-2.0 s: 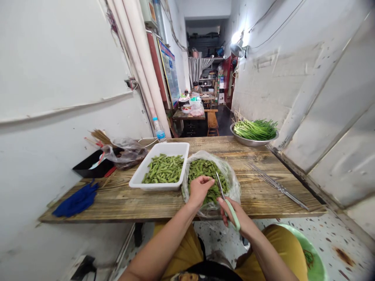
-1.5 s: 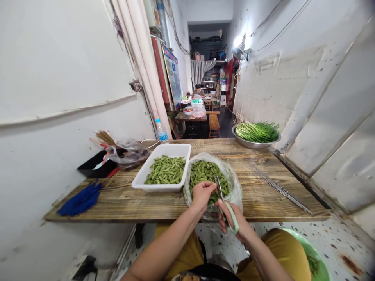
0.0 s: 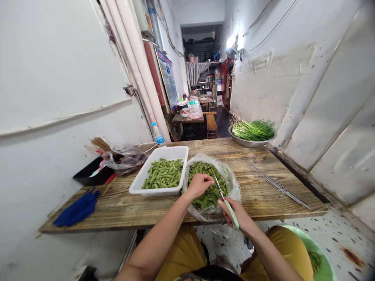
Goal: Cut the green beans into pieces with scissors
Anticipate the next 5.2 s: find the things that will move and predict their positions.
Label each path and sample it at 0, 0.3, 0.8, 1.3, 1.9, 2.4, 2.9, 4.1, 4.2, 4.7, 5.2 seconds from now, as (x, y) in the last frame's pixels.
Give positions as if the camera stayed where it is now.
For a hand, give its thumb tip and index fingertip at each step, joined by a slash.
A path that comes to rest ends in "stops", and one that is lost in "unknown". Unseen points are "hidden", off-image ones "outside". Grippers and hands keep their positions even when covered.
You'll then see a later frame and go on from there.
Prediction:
scissors with pale green handles: (227, 203) (227, 203) (226, 203) (225, 202) (231, 209) (237, 211) (228, 206) (227, 203) (225, 203) (225, 202) (228, 203)
green bean pod: hidden hidden hidden hidden hidden hidden (209, 178) (208, 187) (210, 187) (213, 188) hidden
left hand: (214, 182)/(216, 182) (216, 184)/(215, 185) (208, 174)/(205, 176) (213, 180)/(211, 182) (176, 166)/(174, 163) (210, 176)/(208, 176) (210, 175)/(209, 175) (210, 182)/(208, 183) (211, 183)/(209, 183) (213, 185)/(210, 187) (186, 171)/(185, 165)
right hand: (217, 201)/(219, 207) (217, 204)/(220, 208) (219, 200)/(222, 211) (217, 198)/(221, 208) (223, 208)/(225, 214) (229, 207)/(230, 216) (222, 209)/(224, 215) (220, 200)/(221, 210) (219, 201)/(221, 212) (217, 200)/(222, 210) (221, 200)/(223, 209)

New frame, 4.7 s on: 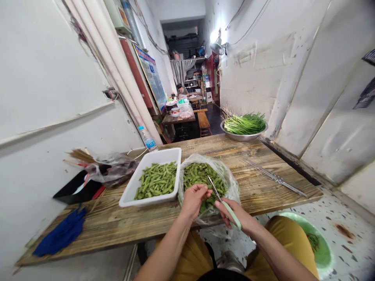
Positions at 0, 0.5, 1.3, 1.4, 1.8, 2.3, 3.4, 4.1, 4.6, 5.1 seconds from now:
green bean pod: hidden hidden hidden hidden hidden hidden hidden (211, 182) (205, 188) (207, 185)
left hand: (210, 186)/(207, 188) (180, 174)/(178, 168) (210, 183)/(211, 184) (209, 181)/(211, 183) (212, 185)/(212, 187) (205, 180)/(203, 184) (197, 171)/(197, 172) (212, 186)/(212, 184) (209, 190)/(204, 189) (210, 185)/(204, 186)

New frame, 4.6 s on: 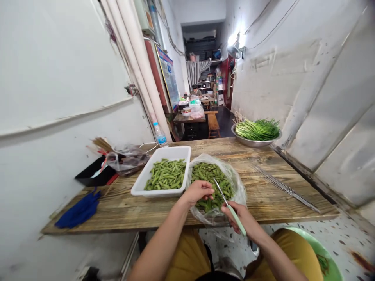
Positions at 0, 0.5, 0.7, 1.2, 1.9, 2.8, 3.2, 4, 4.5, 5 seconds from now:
left hand: (218, 191)/(213, 189) (219, 186)/(213, 186) (210, 182)/(206, 183) (205, 182)/(206, 183) (214, 183)/(215, 182) (218, 186)/(215, 187) (219, 185)/(216, 187) (191, 173)/(190, 170) (211, 181)/(211, 182) (218, 187)/(216, 188)
right hand: (221, 207)/(224, 211) (222, 204)/(227, 216) (221, 206)/(224, 214) (229, 204)/(229, 215) (226, 207)/(225, 211) (226, 207)/(225, 214) (225, 206)/(225, 214) (221, 206)/(221, 213) (224, 207)/(225, 217) (221, 206)/(225, 214)

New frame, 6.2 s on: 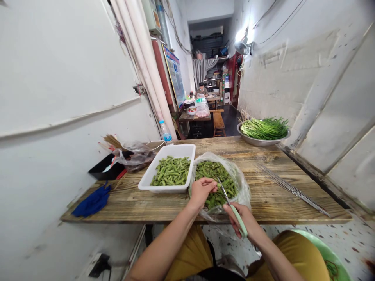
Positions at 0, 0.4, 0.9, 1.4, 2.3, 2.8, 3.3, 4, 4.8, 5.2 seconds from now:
green bean pod: hidden hidden (215, 179) (219, 186) (219, 186) (216, 189) hidden hidden hidden hidden
left hand: (217, 182)/(214, 182) (196, 171)/(199, 169) (214, 179)/(216, 181) (220, 186)/(219, 193) (219, 183)/(215, 184) (211, 183)/(208, 183) (208, 174)/(209, 177) (222, 183)/(220, 187) (220, 185)/(218, 188) (219, 180)/(216, 181)
right hand: (223, 205)/(228, 214) (228, 205)/(228, 215) (227, 206)/(228, 215) (227, 208)/(227, 210) (227, 202)/(228, 217) (223, 204)/(225, 213) (230, 206)/(231, 219) (224, 203)/(224, 207) (224, 205)/(224, 206) (225, 202)/(226, 214)

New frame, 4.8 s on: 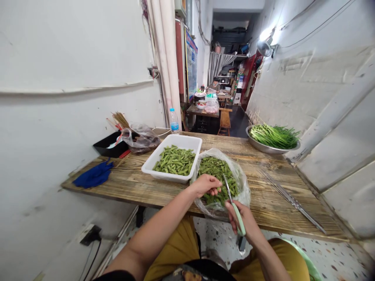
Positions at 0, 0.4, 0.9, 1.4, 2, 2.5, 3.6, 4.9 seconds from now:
left hand: (225, 182)/(222, 185) (224, 177)/(221, 178) (193, 159)/(192, 154) (211, 172)/(211, 176) (214, 175)/(212, 179) (212, 171)/(212, 175) (224, 180)/(221, 180) (211, 176)/(212, 175)
right hand: (226, 203)/(224, 204) (228, 201)/(226, 211) (231, 202)/(227, 204) (230, 207)/(228, 214) (228, 209)/(225, 212) (227, 211)/(226, 215) (223, 203)/(224, 208) (230, 204)/(229, 215)

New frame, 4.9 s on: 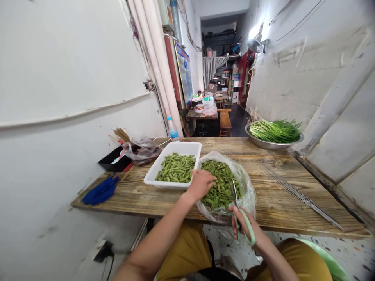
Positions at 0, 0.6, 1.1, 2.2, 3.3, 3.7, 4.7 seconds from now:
left hand: (212, 180)/(212, 179) (221, 185)/(221, 185) (225, 190)/(224, 189) (214, 177)/(213, 182) (226, 191)/(222, 192) (226, 191)/(223, 190) (223, 191)/(221, 200)
right hand: (233, 208)/(233, 219) (232, 209)/(233, 218) (228, 210)/(232, 216) (229, 210)/(231, 218) (229, 213)/(227, 215) stops

